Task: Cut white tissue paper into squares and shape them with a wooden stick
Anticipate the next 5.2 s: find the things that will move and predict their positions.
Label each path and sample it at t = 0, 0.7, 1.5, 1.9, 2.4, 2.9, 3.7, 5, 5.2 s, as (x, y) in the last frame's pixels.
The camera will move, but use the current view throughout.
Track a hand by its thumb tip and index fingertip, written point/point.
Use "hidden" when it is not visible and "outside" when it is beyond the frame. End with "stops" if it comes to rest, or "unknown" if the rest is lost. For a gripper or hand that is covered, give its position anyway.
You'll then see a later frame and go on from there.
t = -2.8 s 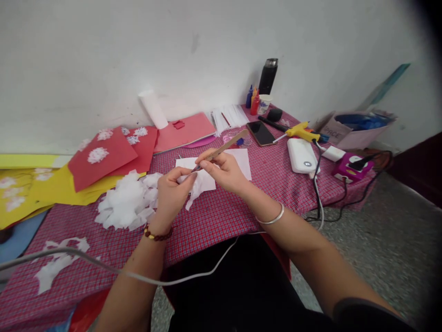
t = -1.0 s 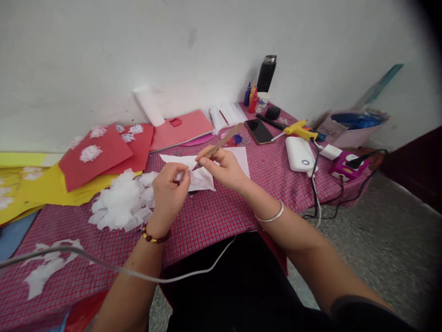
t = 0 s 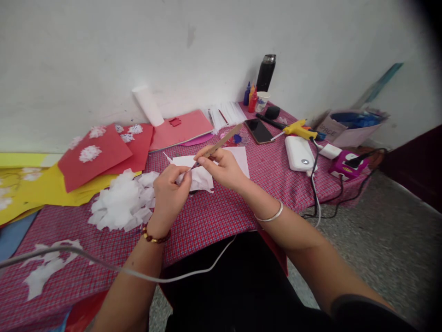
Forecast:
flat wooden stick: (218, 146) (216, 147) (217, 146) (215, 147) (216, 140) (214, 142) (208, 150) (212, 146) (216, 142)
left hand: (189, 173)/(192, 175) (187, 173)/(191, 175) (187, 173)/(191, 175) (187, 174)/(189, 177) (189, 175)/(186, 160) (193, 178)/(198, 181) (193, 176)/(193, 180) stops
right hand: (197, 159)/(195, 161) (196, 159)/(195, 162) (197, 160)/(194, 163) (195, 164)/(192, 165) (197, 159)/(196, 158) (198, 159)/(198, 159) (193, 169)/(191, 169) (196, 163)/(196, 162) (198, 158)/(198, 158)

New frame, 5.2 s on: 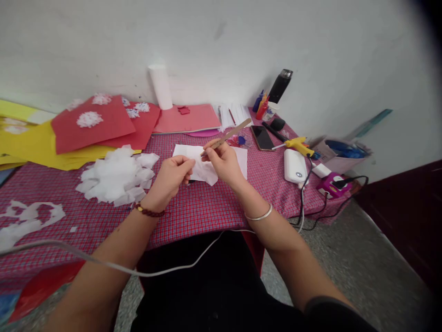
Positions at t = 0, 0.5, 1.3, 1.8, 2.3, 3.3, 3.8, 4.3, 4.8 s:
flat wooden stick: (227, 136) (238, 131) hidden hidden hidden hidden hidden hidden hidden
white tissue paper piece: (200, 166) (199, 161) (180, 143) (191, 155) (189, 163) (189, 163) (190, 165) (193, 170) (190, 164)
left hand: (196, 162)/(192, 169) (190, 162)/(185, 167) (191, 165)/(190, 170) (196, 166)/(194, 171) (188, 158)/(186, 149) (185, 164)/(184, 168) (186, 163)/(187, 165) (194, 166)/(191, 171) (189, 162)/(184, 154)
right hand: (206, 148)/(205, 148) (217, 139)/(216, 141) (198, 151)/(192, 151) (196, 159)/(199, 162) stops

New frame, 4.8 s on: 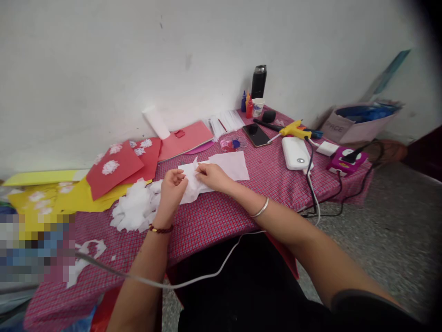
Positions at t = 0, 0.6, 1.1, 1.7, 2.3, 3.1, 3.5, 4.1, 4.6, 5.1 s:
white tissue paper piece: (191, 182) (193, 185) (193, 183) (196, 184) (190, 183) (187, 172) (192, 173) (188, 171) (187, 172) (163, 171)
left hand: (189, 180)/(184, 174) (189, 179)/(190, 185) (187, 180)/(189, 185) (190, 180)/(191, 186) (186, 176)/(182, 171) (187, 177)/(188, 174) (191, 179)/(189, 183) (190, 180)/(190, 184) (187, 184)/(187, 186) (172, 180)/(165, 189)
right hand: (197, 176)/(197, 179) (193, 178)/(194, 180) (197, 175)/(197, 178) (197, 174)/(200, 176) (195, 176)/(201, 177) (193, 178)/(195, 175) (197, 175)/(198, 175) (193, 179)/(195, 177) (199, 176)/(200, 175) (209, 169)/(211, 170)

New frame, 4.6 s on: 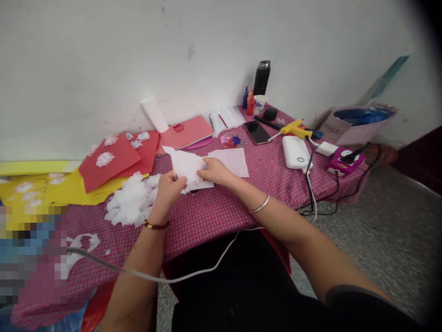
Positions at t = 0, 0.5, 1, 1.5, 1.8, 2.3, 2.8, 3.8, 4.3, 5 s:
flat wooden stick: hidden (207, 163) (208, 165) (208, 159) (209, 151) (197, 171) (197, 172) (216, 157) (218, 155) (211, 162)
white tissue paper piece: (186, 167) (162, 164) (186, 178) (179, 179) (185, 179) (185, 174) (186, 173) (195, 174) (195, 171) (188, 169)
left hand: (185, 179)/(186, 181) (171, 174)/(164, 183) (186, 183)/(182, 160) (179, 172)/(175, 156) (184, 174)/(181, 160) (187, 175)/(179, 170) (186, 172)/(187, 167) (200, 179)/(199, 166) (193, 171)/(195, 173) (192, 174)/(189, 174)
right hand: (198, 171)/(199, 170) (209, 165)/(211, 165) (213, 167)/(211, 165) (213, 161)/(211, 161) (215, 156)/(211, 154) (185, 179)/(192, 174) (188, 178)/(193, 177) (198, 162)/(207, 166) (199, 160)/(209, 164) (195, 171)/(203, 173)

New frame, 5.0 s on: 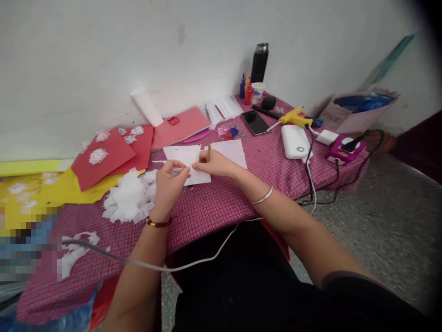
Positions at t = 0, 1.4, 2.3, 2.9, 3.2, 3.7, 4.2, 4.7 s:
flat wooden stick: (208, 155) (206, 157) (206, 156) (204, 159) (199, 162) (202, 159) stops
left hand: (189, 168)/(186, 168) (187, 174)/(187, 159) (188, 173)/(184, 157) (190, 169)/(187, 158) (191, 168)/(186, 159) (184, 170)/(179, 157) (166, 157)/(171, 158) (187, 166)/(188, 173)

